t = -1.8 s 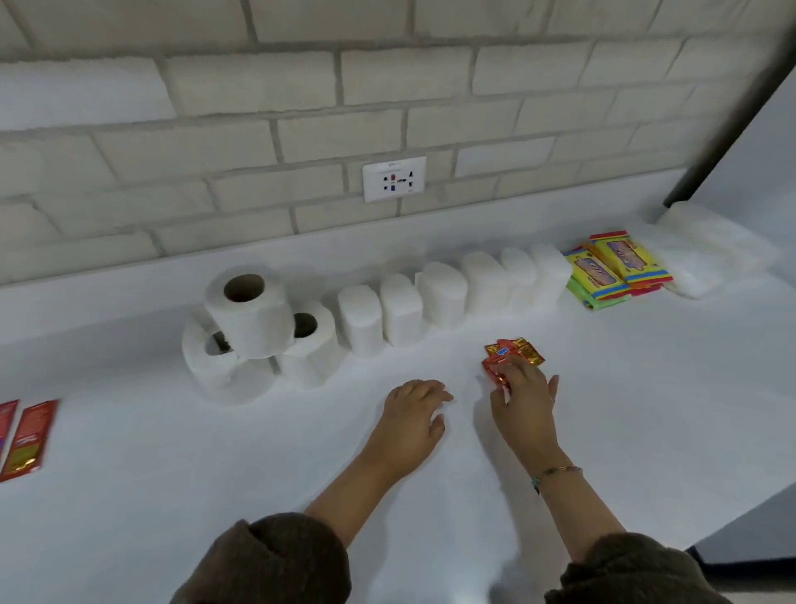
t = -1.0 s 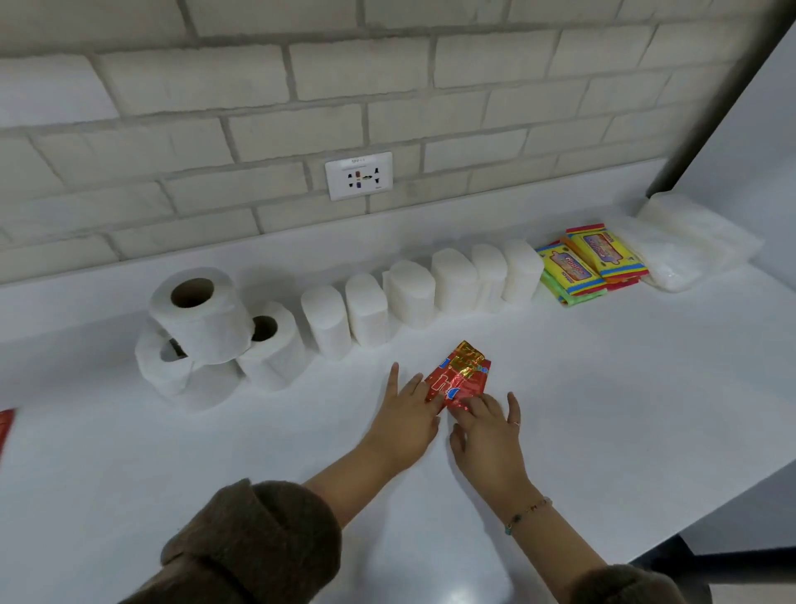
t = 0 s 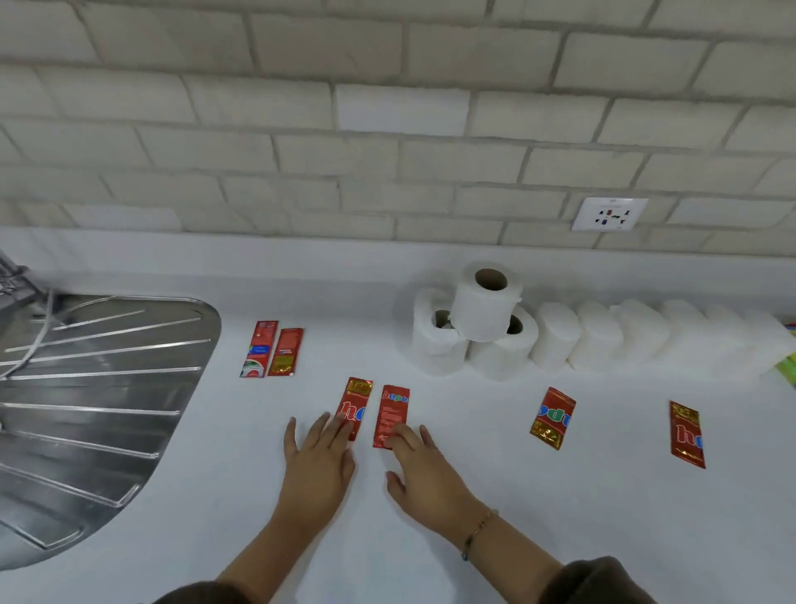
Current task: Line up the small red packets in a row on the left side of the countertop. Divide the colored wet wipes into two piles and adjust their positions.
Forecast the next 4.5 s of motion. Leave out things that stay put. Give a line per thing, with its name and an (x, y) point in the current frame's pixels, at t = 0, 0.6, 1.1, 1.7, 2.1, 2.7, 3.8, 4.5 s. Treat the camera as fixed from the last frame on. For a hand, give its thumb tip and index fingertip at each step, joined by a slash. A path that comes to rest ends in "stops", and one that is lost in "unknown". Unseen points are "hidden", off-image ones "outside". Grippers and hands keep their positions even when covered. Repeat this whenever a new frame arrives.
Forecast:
red packet with gold top: (353, 407) (314, 349) (314, 348) (314, 348) (314, 348) (314, 348) (314, 348) hidden
red packet with white text: (391, 416) (345, 352) (345, 351) (345, 351) (345, 351) (345, 351) (345, 351) hidden
red packet with green lettering: (552, 417) (552, 417) (552, 417) (548, 418) (448, 436) (370, 359) (450, 393) hidden
red packet with gold top: (687, 433) (687, 433) (687, 433) (675, 434) (516, 438) (393, 369) (470, 393) hidden
left hand: (348, 438)/(342, 441) (320, 377)/(315, 372) (374, 415)/(388, 401) (557, 471)/(563, 437) (445, 481)/(452, 486) (380, 400)/(382, 381) (750, 564)/(778, 568) outside
right hand: (388, 468)/(381, 436) (319, 405)/(338, 358) (403, 415)/(408, 387) (626, 451)/(659, 441) (501, 492)/(502, 471) (372, 426)/(380, 383) (791, 578)/(771, 549) outside

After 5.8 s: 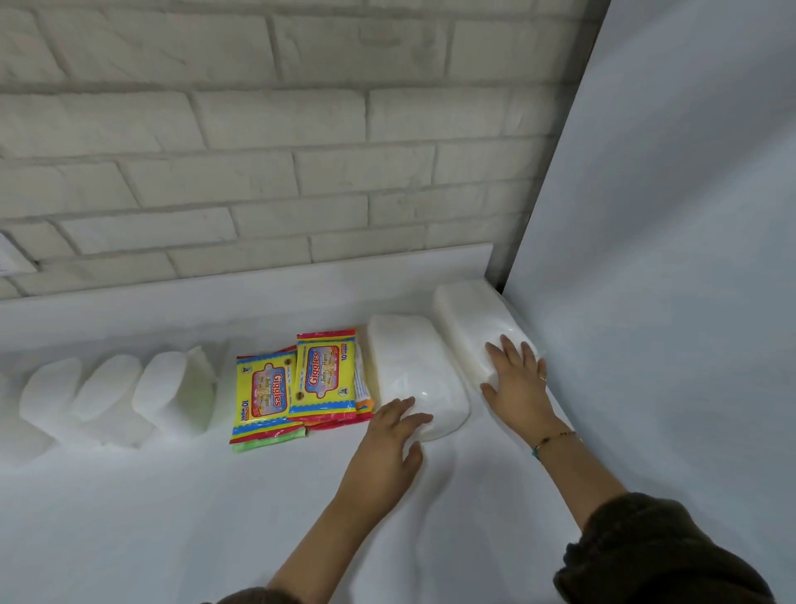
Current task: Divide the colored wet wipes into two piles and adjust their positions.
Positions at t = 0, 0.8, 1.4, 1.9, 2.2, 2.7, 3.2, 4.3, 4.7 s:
yellow and green wet wipes pile: (267, 397) (267, 397) (267, 397) (267, 397) (271, 393) (268, 388) (245, 378) stops
yellow and orange wet wipes pile: (327, 376) (327, 376) (327, 376) (327, 376) (327, 370) (335, 373) (329, 368) (332, 322) (330, 321)
rounded plastic-wrapped white tissue pack: (415, 374) (415, 363) (417, 331) (412, 325) stops
rectangular plastic-wrapped white tissue pack: (485, 330) (480, 312) stops
left hand: (419, 439)/(433, 411) (427, 415)/(427, 369) (425, 379)/(417, 331) (283, 450)/(268, 414) (279, 451)/(278, 418) (281, 444)/(276, 422) (251, 429)/(252, 406) (257, 428)/(253, 402) (258, 429)/(253, 401)
right hand: (486, 378)/(492, 340) (476, 450)/(473, 420) (480, 459)/(472, 443) (449, 456)/(449, 426) (295, 406)/(336, 351) (305, 406)/(337, 343) (339, 400)/(297, 328) (331, 320)/(316, 308) (323, 340)/(286, 327)

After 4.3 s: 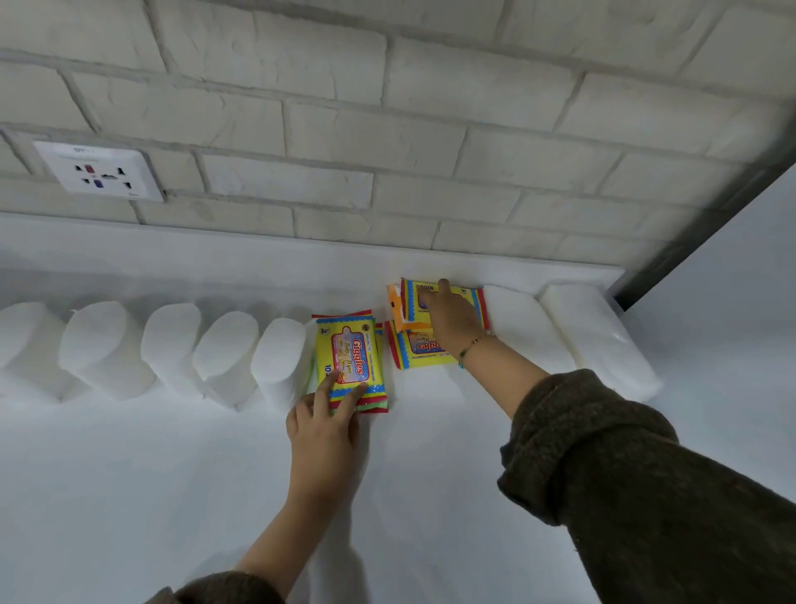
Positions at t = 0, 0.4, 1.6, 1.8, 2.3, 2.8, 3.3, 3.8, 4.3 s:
yellow and green wet wipes pile: (348, 360) (349, 361) (350, 361) (349, 360) (352, 357) (347, 350) (348, 335) (351, 306) (358, 304)
left hand: (357, 417)/(356, 388) (358, 418)/(357, 388) (356, 418)/(357, 387) (357, 417)/(358, 387) (398, 416)/(373, 362) (368, 406)/(353, 349) (305, 377)/(334, 346) (342, 335)/(341, 314) (356, 351)/(351, 316)
right hand: (444, 318)/(427, 300) (432, 336)/(393, 313) (423, 315)/(395, 309) (426, 320)/(404, 309) (412, 424)/(421, 402) stops

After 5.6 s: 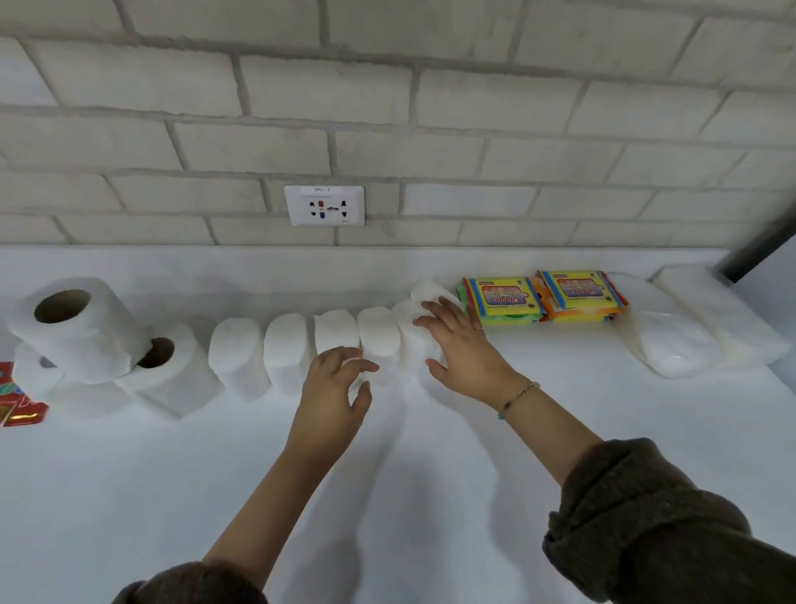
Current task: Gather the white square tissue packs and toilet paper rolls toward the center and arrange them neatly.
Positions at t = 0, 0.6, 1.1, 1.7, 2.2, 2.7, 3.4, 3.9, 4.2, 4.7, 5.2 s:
stack of three toilet paper rolls: (106, 355) (106, 355) (106, 355) (106, 355) (106, 355) (106, 355) (106, 355) (106, 355) (106, 355) (106, 355) (88, 351)
white flattened tissue roll: (239, 357) (239, 357) (239, 357) (239, 357) (239, 357) (239, 357) (248, 341) (285, 297) (270, 295) stops
white flattened tissue roll: (289, 352) (289, 352) (289, 352) (289, 352) (289, 352) (289, 352) (301, 329) (329, 287) (314, 291) stops
white flattened tissue roll: (336, 336) (333, 335) (331, 336) (339, 315) (355, 291) stops
white flattened tissue roll: (379, 339) (377, 334) (376, 335) (381, 316) (391, 293) stops
white flattened tissue roll: (417, 331) (423, 301) (423, 287) stops
white flattened tissue roll: (438, 303) (456, 292) (456, 279) (455, 290) stops
left hand: (364, 382)/(374, 366) (377, 366)/(378, 325) (369, 369)/(377, 330) (378, 339)/(379, 311) (389, 312)/(388, 277) (242, 385)/(256, 369) (173, 413)/(198, 403) (201, 388)/(223, 383) (129, 423)/(147, 415) outside outside
right hand: (429, 358)/(418, 322) (421, 319)/(425, 291) (421, 317)/(427, 276) (437, 425)/(434, 406) (440, 424)/(437, 406) (381, 417)/(381, 392) (249, 365)/(245, 341) (284, 312)/(276, 287) (247, 333)/(254, 295) (50, 450)/(190, 402) (7, 390)/(145, 398)

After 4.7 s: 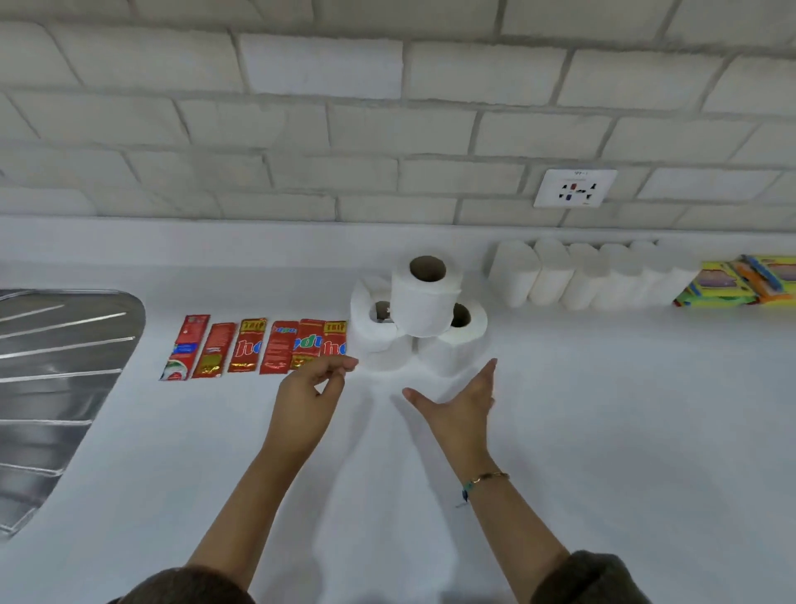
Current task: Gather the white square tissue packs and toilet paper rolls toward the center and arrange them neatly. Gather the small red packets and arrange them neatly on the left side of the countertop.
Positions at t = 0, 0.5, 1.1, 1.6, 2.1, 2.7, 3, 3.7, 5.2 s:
red packet with gold top: (247, 345) (247, 345) (247, 345) (247, 345) (247, 345) (247, 345) (247, 345) (247, 345) (307, 282)
red packet with white text: (279, 346) (279, 346) (279, 346) (279, 346) (279, 346) (279, 346) (279, 346) (279, 346) (329, 284)
red packet with green lettering: (307, 344) (307, 344) (307, 344) (307, 344) (307, 343) (324, 313) (353, 289) stops
red packet with gold top: (333, 341) (333, 341) (333, 341) (333, 341) (333, 345) (354, 318) (376, 296) (370, 285) (372, 284)
stack of three toilet paper rolls: (418, 316) (415, 310) (437, 265) (440, 254) stops
left hand: (339, 368)/(353, 360) (284, 345)/(298, 336) (303, 324)/(315, 318) (277, 330)/(292, 323) (262, 379)/(270, 359) (257, 380)/(269, 357) (257, 379)/(270, 356) (265, 380)/(273, 365) (321, 307)/(320, 283)
right hand: (402, 390)/(491, 359) (350, 340)/(451, 353) (390, 292)/(470, 301) (377, 300)/(455, 294) (270, 398)/(301, 368) (293, 355)/(338, 325) (321, 328)/(357, 301) (320, 323)/(347, 294) (335, 363)/(348, 343)

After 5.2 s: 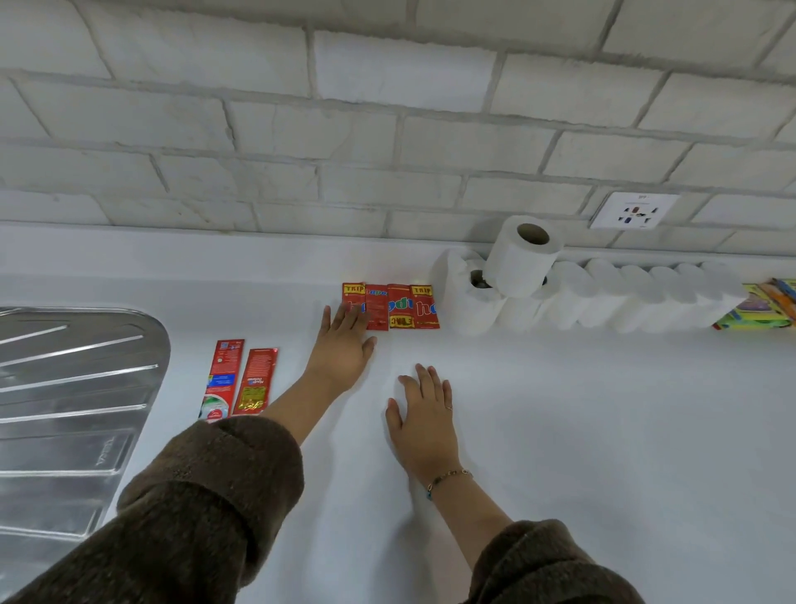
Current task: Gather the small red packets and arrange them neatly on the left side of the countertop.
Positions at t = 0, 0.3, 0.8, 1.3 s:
red sachet with blue label: (221, 379) (221, 379) (265, 356) (299, 309)
red sachet with gold end: (255, 381) (260, 369) (292, 360) (323, 312)
left hand: (373, 333)/(367, 305) (295, 391)/(291, 365) (296, 389)/(286, 359) (340, 338)/(319, 316)

